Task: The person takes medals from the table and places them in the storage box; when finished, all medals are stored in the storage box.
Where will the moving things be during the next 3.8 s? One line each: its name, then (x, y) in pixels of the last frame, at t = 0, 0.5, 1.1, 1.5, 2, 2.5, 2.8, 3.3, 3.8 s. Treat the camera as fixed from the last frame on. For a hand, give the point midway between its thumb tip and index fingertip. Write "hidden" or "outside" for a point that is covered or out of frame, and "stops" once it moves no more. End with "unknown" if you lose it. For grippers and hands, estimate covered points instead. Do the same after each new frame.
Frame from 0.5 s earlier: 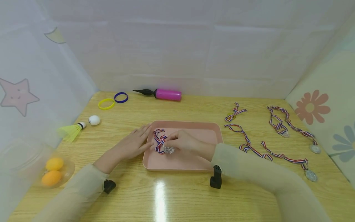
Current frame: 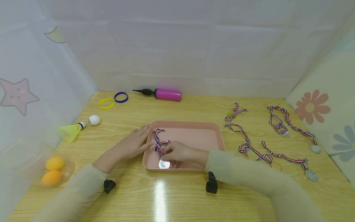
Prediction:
silver medal with striped ribbon: (164, 163) (155, 163) stops
right hand: (157, 160) (150, 159) (151, 159) (153, 158) (174, 143) (213, 117) (226, 114) stops

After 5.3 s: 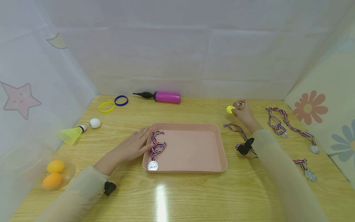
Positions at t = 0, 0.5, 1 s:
gold medal with striped ribbon: (231, 109) (241, 103) (249, 97)
right hand: (231, 105) (240, 97) (245, 91)

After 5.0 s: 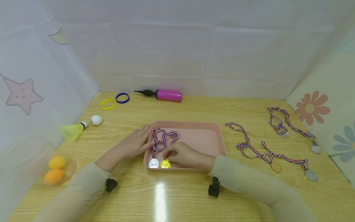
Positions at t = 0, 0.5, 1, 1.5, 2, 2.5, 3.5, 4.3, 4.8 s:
bronze medal with striped ribbon: (276, 167) (276, 167) (276, 167) (276, 167) (276, 167) (276, 166) (282, 170) (280, 155) (276, 133)
right hand: (161, 159) (168, 153) (200, 141) (243, 141) (265, 156) (268, 166) (272, 165) (273, 146) (269, 126)

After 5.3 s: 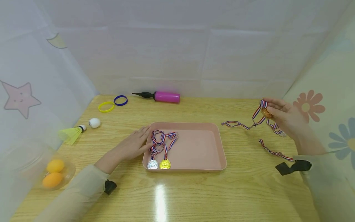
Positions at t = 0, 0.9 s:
bronze medal with striped ribbon: (267, 112) (247, 90)
right hand: (261, 104) (244, 75)

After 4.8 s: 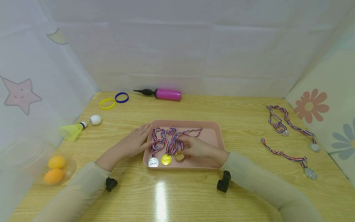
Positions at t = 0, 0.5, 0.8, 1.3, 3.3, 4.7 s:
right hand: (174, 146) (175, 155) (173, 157) (175, 155) (172, 145) (187, 129)

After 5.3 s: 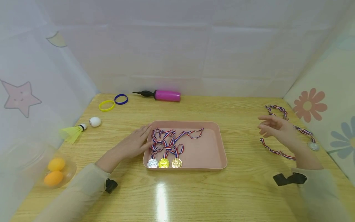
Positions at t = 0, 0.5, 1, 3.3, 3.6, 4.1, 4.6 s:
silver medal with striped ribbon: (310, 172) (310, 172) (310, 172) hidden (279, 120) (240, 120) (210, 121)
right hand: (254, 123) (295, 146) (302, 165) unknown

